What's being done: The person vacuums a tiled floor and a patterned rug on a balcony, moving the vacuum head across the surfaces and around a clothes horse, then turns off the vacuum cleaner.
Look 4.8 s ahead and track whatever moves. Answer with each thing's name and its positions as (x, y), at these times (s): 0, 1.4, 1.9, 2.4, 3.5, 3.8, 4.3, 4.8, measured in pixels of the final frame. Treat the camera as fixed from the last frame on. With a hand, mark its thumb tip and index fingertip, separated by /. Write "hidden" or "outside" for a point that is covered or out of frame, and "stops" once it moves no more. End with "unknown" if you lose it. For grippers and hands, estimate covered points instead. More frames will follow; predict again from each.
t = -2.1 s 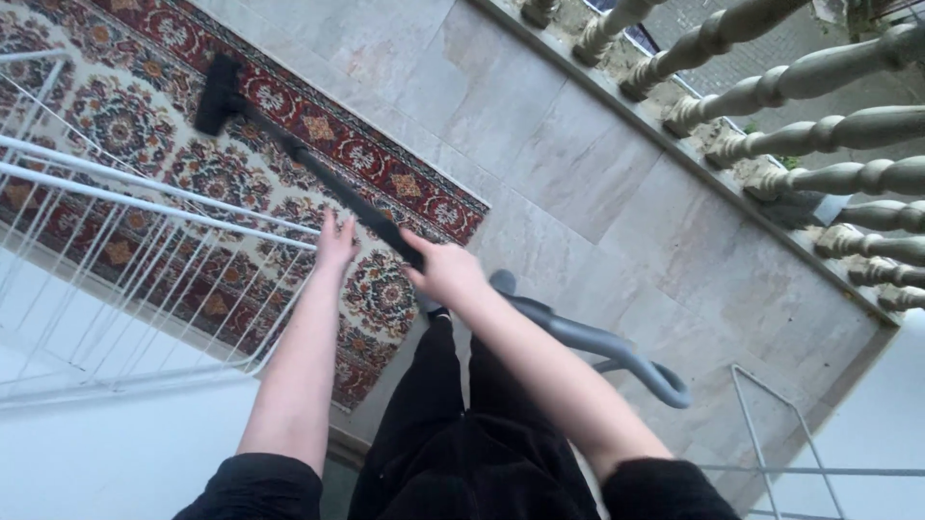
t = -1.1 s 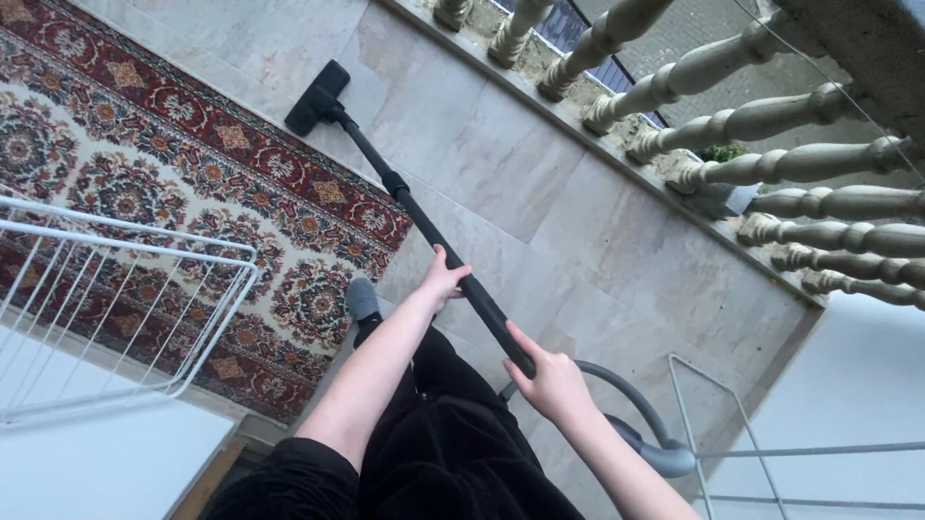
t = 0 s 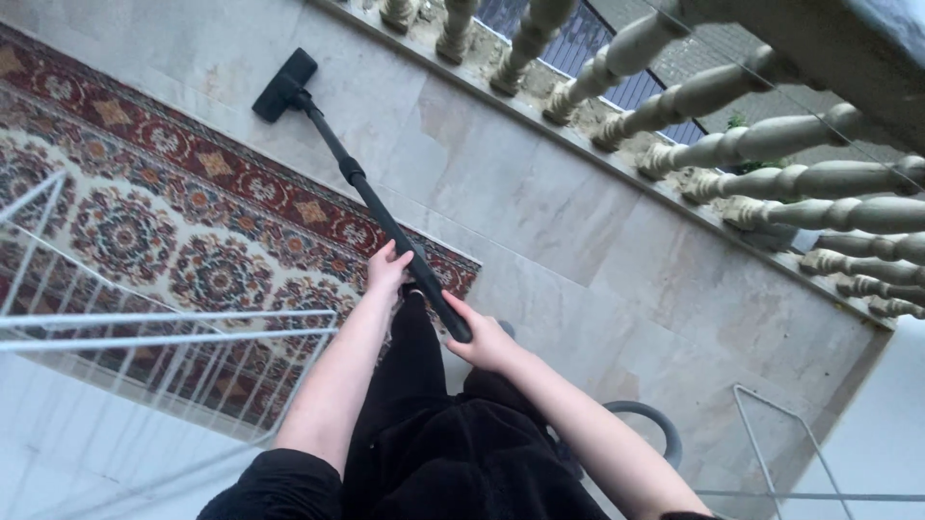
black vacuum cleaner wand with floor head and grey hose: (379, 211) (506, 297) (503, 296) (543, 303) (640, 361) (578, 327) (493, 275) (543, 317)
left hand: (420, 247)/(399, 236) (511, 331)/(523, 308) (506, 338)/(520, 303) (556, 345)/(560, 306) (658, 401)/(665, 372) (592, 372)/(597, 338) (520, 332)/(514, 297) (556, 349)/(567, 323)
right hand: (445, 343)/(442, 291) (610, 464)/(593, 405) (610, 462)/(592, 403) (637, 417)/(632, 382) (756, 481)/(744, 444) (652, 420)/(642, 390) (540, 341)/(531, 312) (632, 414)/(614, 377)

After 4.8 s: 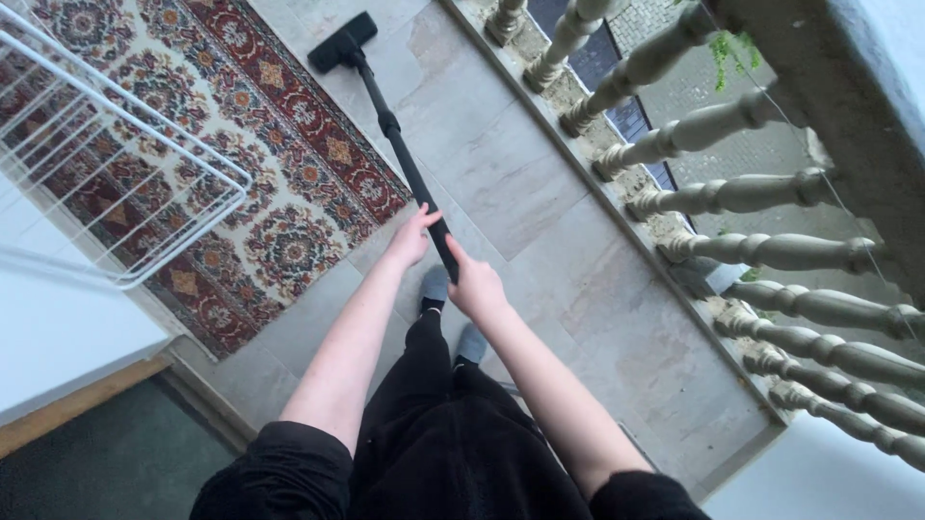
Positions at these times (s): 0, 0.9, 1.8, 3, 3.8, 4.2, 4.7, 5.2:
black vacuum cleaner wand with floor head and grey hose: (409, 168) (491, 295) (388, 195) (437, 275) (449, 299) (457, 310) (461, 308) (378, 270)
left hand: (423, 235)/(442, 212) (507, 353)/(528, 332) (413, 249)/(419, 233) (465, 300)/(453, 280) (474, 327)/(463, 305) (479, 338)/(466, 315) (496, 341)/(469, 308) (415, 284)/(396, 269)
right hand: (451, 282)/(448, 237) (555, 452)/(548, 398) (417, 321)/(419, 276) (463, 431)/(466, 375) (475, 459)/(476, 401) (481, 474)/(484, 415) (506, 480)/(511, 423) (432, 398)/(429, 357)

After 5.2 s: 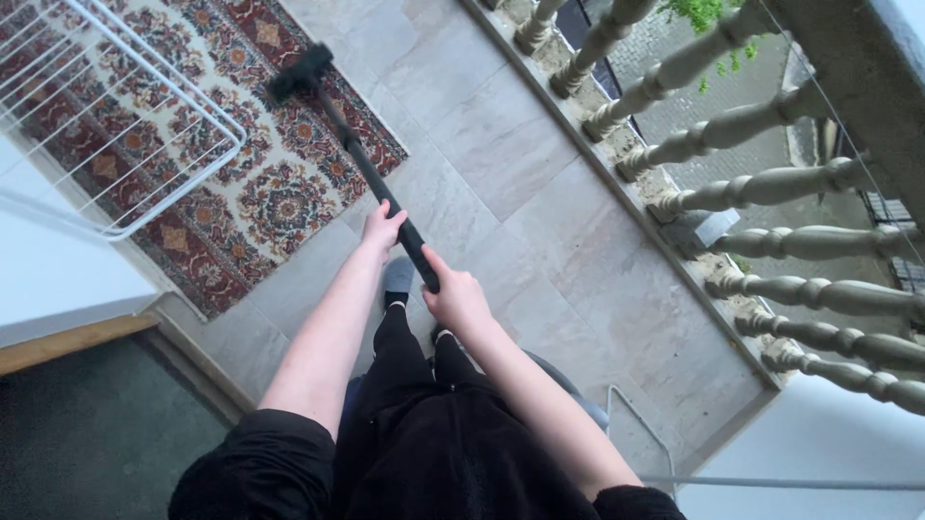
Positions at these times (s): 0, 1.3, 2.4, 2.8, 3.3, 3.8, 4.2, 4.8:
black vacuum cleaner wand with floor head and grey hose: (373, 179) (411, 226) (233, 52) outside outside (209, 13) (247, 51) (295, 97)
left hand: (409, 210)/(390, 199) (443, 254)/(418, 240) (268, 107)/(263, 90) (205, 53)/(188, 20) (232, 74)/(222, 48) (241, 102)/(237, 61) (257, 88)/(270, 99) (330, 201)/(316, 140)
right hand: (427, 289)/(423, 249) (470, 345)/(467, 299) (257, 130)/(277, 107) (171, 35)/(189, 8) (181, 38)/(198, 31) (212, 65)/(220, 45) (261, 112)/(265, 94) (327, 196)/(320, 147)

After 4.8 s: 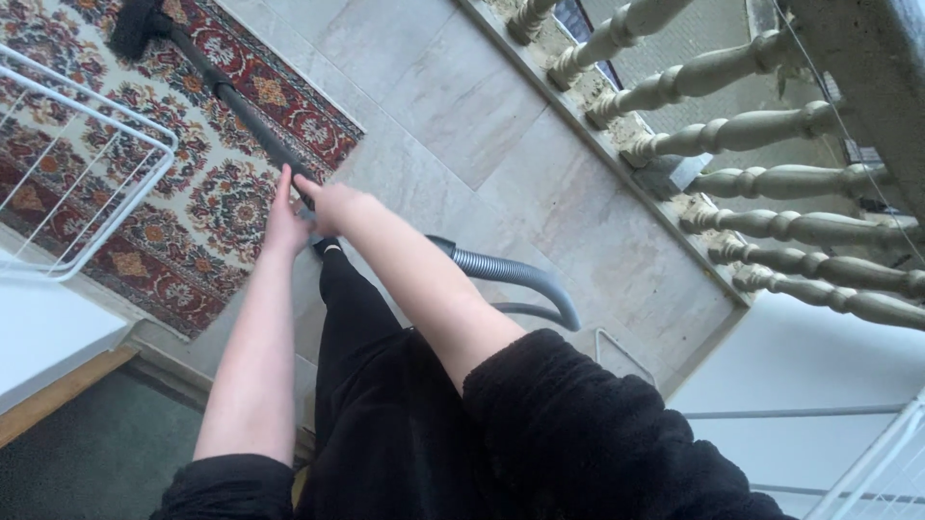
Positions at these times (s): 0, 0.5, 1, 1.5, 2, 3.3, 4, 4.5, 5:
black vacuum cleaner wand with floor head and grey hose: (254, 124) (240, 112) (139, 51) outside (61, 22) (218, 130) outside outside (41, 27)
left hand: (316, 227)/(286, 164) (280, 187)/(274, 153) (192, 141)/(187, 96) (105, 90)/(94, 37) (143, 136)/(125, 73) (281, 223)/(271, 175) (102, 117)/(79, 58) (32, 76)/outside (143, 138)/(118, 69)
right hand: (315, 230)/(295, 177) (293, 213)/(273, 175) (193, 150)/(167, 109) (84, 94)/(69, 48) (111, 123)/(102, 84) (290, 241)/(270, 197) (34, 93)/(32, 54) outside (143, 126)/(114, 81)

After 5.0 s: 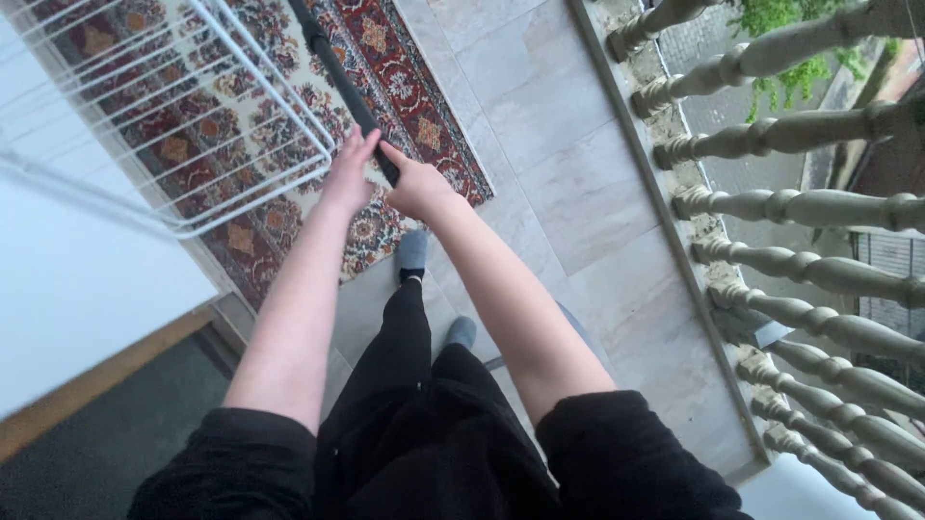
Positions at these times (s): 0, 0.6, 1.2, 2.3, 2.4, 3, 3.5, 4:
black vacuum cleaner wand with floor head and grey hose: (344, 88) (408, 227) (452, 301) (487, 249) (480, 235) (409, 108) (336, 34) outside
left hand: (366, 189)/(378, 132) (438, 295)/(446, 254) (474, 358)/(500, 319) (527, 312)/(558, 274) (530, 302)/(556, 262) (469, 198)/(485, 141) (410, 116)/(400, 66) (392, 57)/(376, 5)
right hand: (391, 196)/(379, 147) (465, 341)/(451, 289) (536, 413)/(511, 362) (606, 355)/(576, 308) (603, 338)/(576, 294) (538, 190)/(504, 152) (447, 96)/(413, 58) (422, 15)/outside

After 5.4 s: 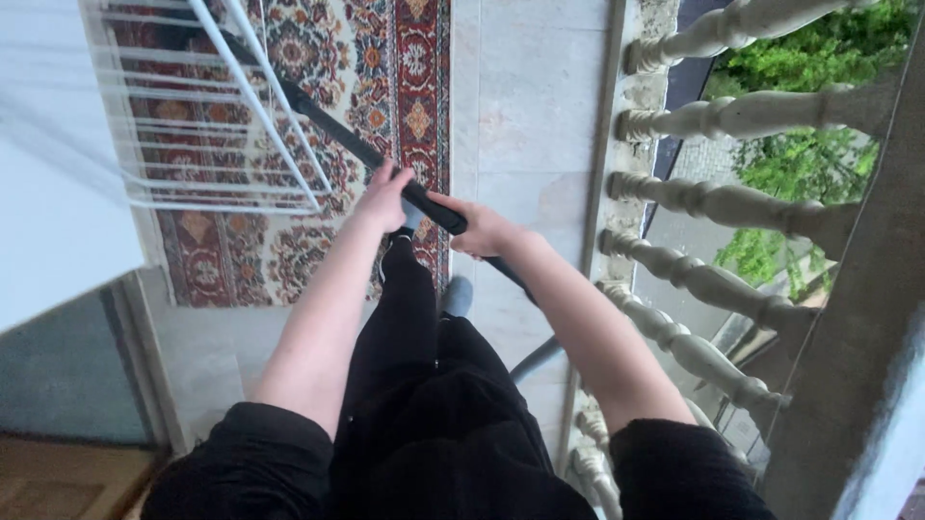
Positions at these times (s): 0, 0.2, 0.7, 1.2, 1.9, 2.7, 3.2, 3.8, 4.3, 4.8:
black vacuum cleaner wand with floor head and grey hose: (344, 137) (379, 188) (439, 276) (481, 334) (426, 305) (429, 373) (444, 411) (392, 240) (383, 155) (402, 218)
left hand: (398, 222)/(413, 178) (435, 261)/(451, 217) (476, 326)/(499, 285) (519, 369)/(553, 339) (447, 355)/(462, 355) (425, 412)/(451, 387) (432, 463)/(456, 450) (375, 285)/(394, 262) (381, 193)/(373, 170) (408, 244)/(401, 220)
right hand: (457, 245)/(428, 199) (506, 291)/(475, 246) (561, 390)/(535, 342) (595, 502)/(575, 437) (459, 449)/(469, 406) (442, 502)/(457, 464) outside (381, 350)/(399, 325) (369, 248)/(391, 225) (392, 325)/(412, 299)

